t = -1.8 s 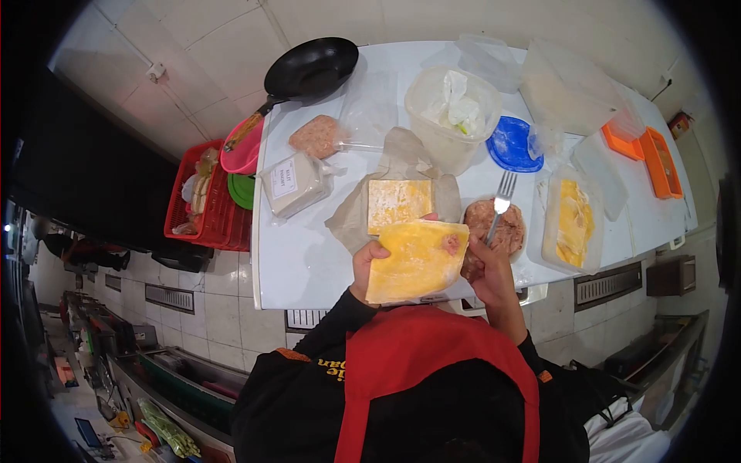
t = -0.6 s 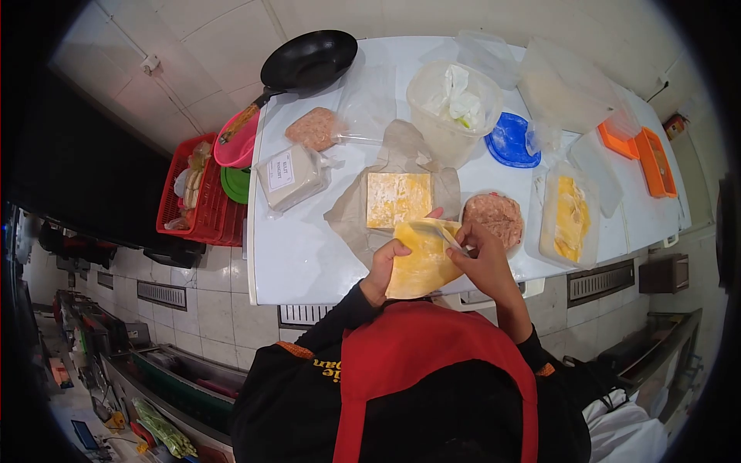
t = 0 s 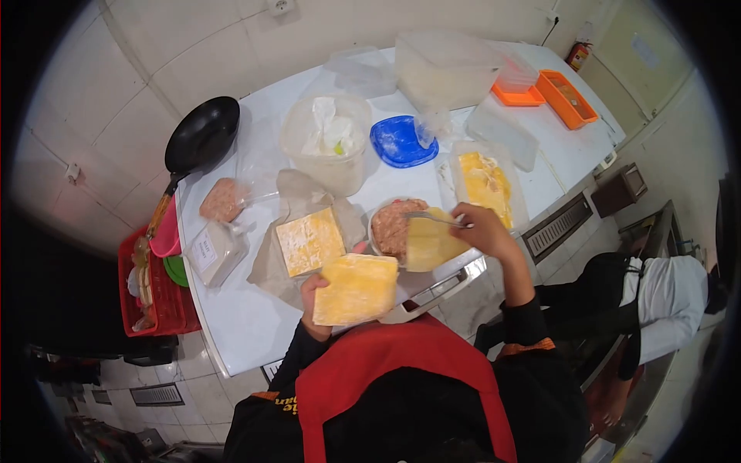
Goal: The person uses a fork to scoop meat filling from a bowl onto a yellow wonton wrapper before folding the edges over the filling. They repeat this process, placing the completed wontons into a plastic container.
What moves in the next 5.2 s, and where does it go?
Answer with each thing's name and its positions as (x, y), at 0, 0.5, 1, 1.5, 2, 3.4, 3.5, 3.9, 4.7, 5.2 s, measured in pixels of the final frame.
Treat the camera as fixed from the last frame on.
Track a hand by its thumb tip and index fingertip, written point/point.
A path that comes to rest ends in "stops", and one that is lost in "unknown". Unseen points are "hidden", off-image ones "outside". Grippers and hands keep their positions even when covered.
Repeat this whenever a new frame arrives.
metal fork: (440, 220) (483, 171) (427, 255) (408, 262) (418, 257) (417, 256) (415, 260) (428, 257) (428, 254) (431, 261)
small stack of yellow wonton wrappers: (355, 289) (328, 293) (348, 294) (372, 288) (372, 288) (371, 287) (370, 287) (369, 287) (368, 288) (357, 292)
yellow wonton wrapper with filling: (432, 241) (488, 200) stops
yellow wonton wrapper with filling: (355, 288) (328, 291) (347, 293) (372, 287) (372, 287) (370, 286) (370, 286) (369, 286) (368, 287) (357, 291)
left hand: (321, 281)/(360, 248) (292, 291)/(322, 252) (326, 292)/(354, 268) (361, 284)/(384, 265) (358, 285)/(381, 260) (356, 282)/(382, 255) (356, 281)/(382, 253) (355, 283)/(380, 254) (356, 282)/(381, 253) (333, 283)/(368, 258)
right hand: (452, 231)/(455, 220) (494, 190)/(498, 182) (454, 259)/(446, 252) (430, 285)/(419, 262) (443, 272)/(427, 256) (446, 268)/(433, 256) (442, 273)/(429, 261) (457, 261)/(439, 255) (454, 266)/(437, 256) (450, 269)/(434, 261)

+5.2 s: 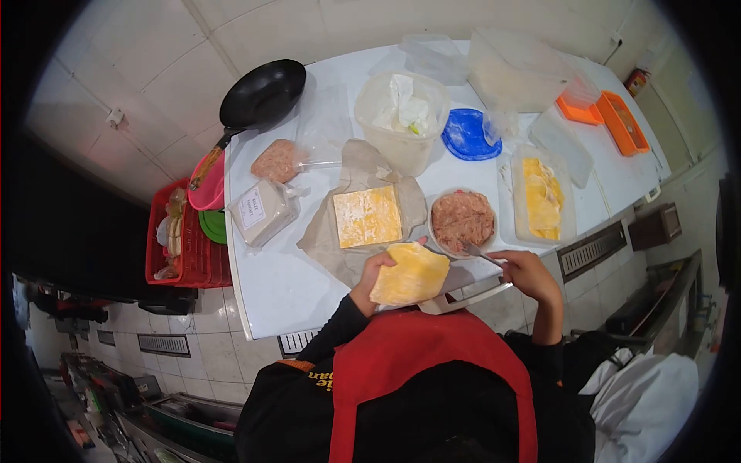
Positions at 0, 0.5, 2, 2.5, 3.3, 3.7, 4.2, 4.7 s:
metal fork: (486, 257) (467, 267) (451, 223) (397, 237) (526, 208) (544, 184) (497, 257) (475, 255)
small stack of yellow wonton wrappers: (411, 274) (392, 280) (387, 276) (392, 278) (419, 275) (391, 270) (415, 279) (429, 276)
yellow wonton wrapper with filling: (411, 273) (393, 278) (389, 273) (395, 274) (521, 241) (541, 208) stops
yellow wonton wrapper with filling: hidden hidden hidden hidden (419, 274) (391, 269) (415, 278) (429, 275)
left hand: (390, 261)/(426, 242) (355, 269)/(393, 245) (359, 267)/(385, 225) (378, 270)/(402, 227) (394, 262)/(431, 237) (359, 264)/(396, 235) (399, 268)/(426, 261) (419, 271)/(445, 253)
right hand: (503, 268)/(489, 257) (492, 278)/(476, 266) (433, 247)/(438, 246) (414, 268)/(425, 257) (536, 234)/(537, 226) (553, 205)/(556, 198) (517, 267)/(508, 257) (494, 275)/(486, 259)

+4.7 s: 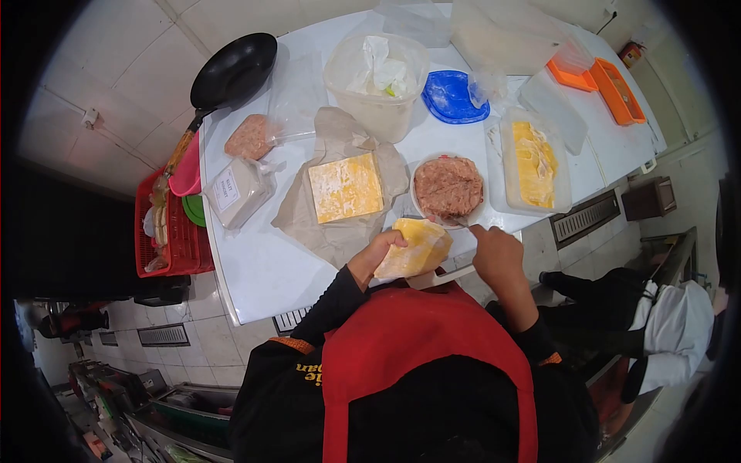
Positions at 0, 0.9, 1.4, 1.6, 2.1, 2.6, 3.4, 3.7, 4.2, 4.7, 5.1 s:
metal fork: (463, 226) (500, 226) (474, 247) (458, 237) (458, 234) (443, 176) (410, 205) (406, 198) (434, 204) (539, 157) (543, 157)
small stack of yellow wonton wrappers: (413, 249) (423, 250) (394, 246) (385, 251) (373, 259) (377, 251) (371, 261) (383, 257) (403, 255) (412, 254) (374, 249)
yellow wonton wrapper with filling: (413, 248) (424, 249) (396, 244) (388, 248) (377, 256) (380, 246) (377, 253) (386, 251) (406, 249) (530, 189) (532, 175)
yellow wonton wrapper with filling: hidden hidden hidden hidden hidden hidden hidden hidden hidden (412, 252) (374, 248)
left hand: (402, 244)/(430, 223) (404, 233)/(437, 220) (358, 236)/(415, 203) (348, 242)/(391, 216) (331, 250)/(386, 210) (337, 244)/(387, 199) (349, 257)/(389, 207) (367, 246)/(399, 223) (386, 244)/(420, 212) (380, 238)/(422, 206) (336, 243)/(375, 212)
right hand: (484, 247)/(475, 230) (521, 238)/(506, 229) (502, 255)/(488, 245) (493, 249)/(479, 236) (492, 236)/(479, 229) (427, 218)/(422, 221) (398, 250)/(413, 237) (403, 249)/(419, 238) (422, 240)/(432, 229) (539, 189)/(542, 181) (544, 177)/(551, 174)

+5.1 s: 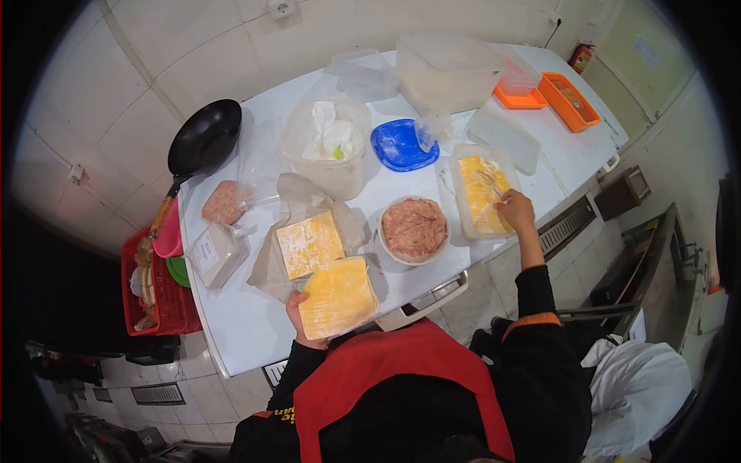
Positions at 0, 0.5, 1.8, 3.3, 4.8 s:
metal fork: (494, 185) (442, 259) (429, 259) (413, 278) (435, 238)
small stack of yellow wonton wrappers: (338, 297) (374, 296) (383, 289) (349, 298) (346, 293)
yellow wonton wrapper with filling: (338, 296) (374, 295) (383, 288) (349, 297) (347, 291)
left hand: (303, 295)/(336, 265) (361, 292)/(384, 277) (368, 284)/(397, 260) (312, 294)/(357, 261) (313, 288)/(350, 246)
right hand: (497, 205)/(504, 200) (463, 275)/(452, 263) (452, 275)/(441, 264) (447, 290)/(425, 279) (400, 269)/(404, 265)

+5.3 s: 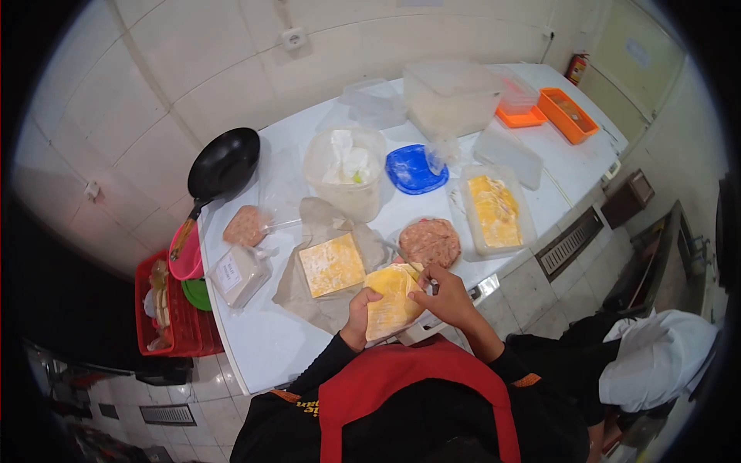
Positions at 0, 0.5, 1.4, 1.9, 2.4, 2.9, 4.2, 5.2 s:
metal fork: (419, 271) (477, 239) (493, 259) (458, 265) (452, 272) (452, 268) (448, 273) (439, 287)
small stack of yellow wonton wrappers: (393, 301) (421, 307) (390, 311) (408, 303) (407, 303) (407, 302) (408, 303) (384, 307)
yellow wonton wrapper with filling: (395, 296) (466, 268) (497, 219) stops
yellow wonton wrapper with filling: hidden (421, 306) (390, 310) (408, 302) (407, 302) (407, 301) (408, 302) (385, 306)
left hand: (378, 295)/(405, 261) (397, 287)/(430, 277) (371, 301)/(402, 281) (391, 291)/(416, 279) (389, 291)/(417, 279) (389, 291)/(416, 278) (388, 292)/(415, 278) (349, 300)/(398, 272)
right hand: (412, 296)/(422, 284) (476, 262)/(479, 252) (502, 263)/(500, 260) (477, 280)/(471, 274) (471, 281)/(463, 276) (468, 275)/(466, 276) (465, 283)/(460, 279) (469, 290)/(456, 281)

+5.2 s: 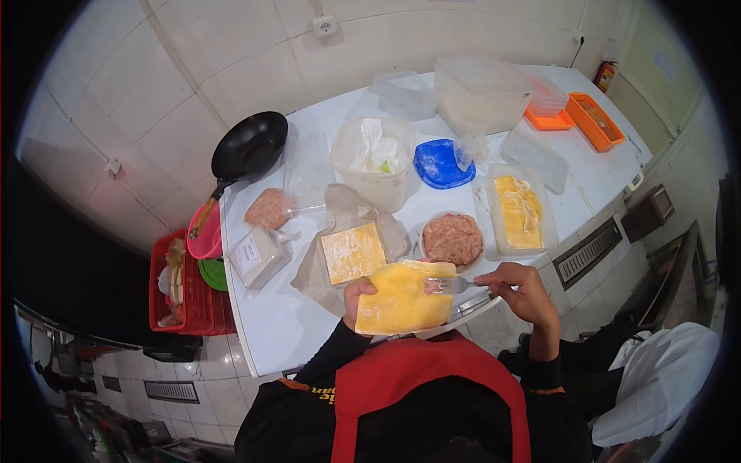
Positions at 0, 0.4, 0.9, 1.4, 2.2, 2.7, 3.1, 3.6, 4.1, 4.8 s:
metal fork: (461, 284) (461, 285) (470, 233) (496, 233) (433, 260) (444, 264) (523, 205) (527, 215) (482, 267) (478, 266)
small stack of yellow wonton wrappers: (404, 299) (397, 304) (404, 299) (399, 295) (410, 302) (430, 305) (409, 301) (391, 302) (423, 295) (423, 296)
yellow wonton wrapper with filling: (405, 297) (398, 303) (406, 296) (402, 293) (413, 298) (431, 301) (518, 227) (521, 220) stops
left hand: (370, 289)/(421, 265) (361, 296)/(411, 271) (373, 289)/(420, 257) (370, 287)/(409, 250) (395, 293)/(427, 262) (406, 290)/(435, 268) (382, 290)/(416, 258) (357, 297)/(396, 273) (411, 287)/(438, 271) (410, 284)/(440, 269)
right hand: (490, 289)/(479, 279) (492, 285)/(477, 278) (462, 265)/(454, 263) (458, 271)/(456, 266) (429, 289)/(434, 281) (451, 286)/(452, 283) (525, 228)/(529, 224) (533, 229)/(535, 229) (498, 279)/(491, 271) (493, 275)/(487, 270)

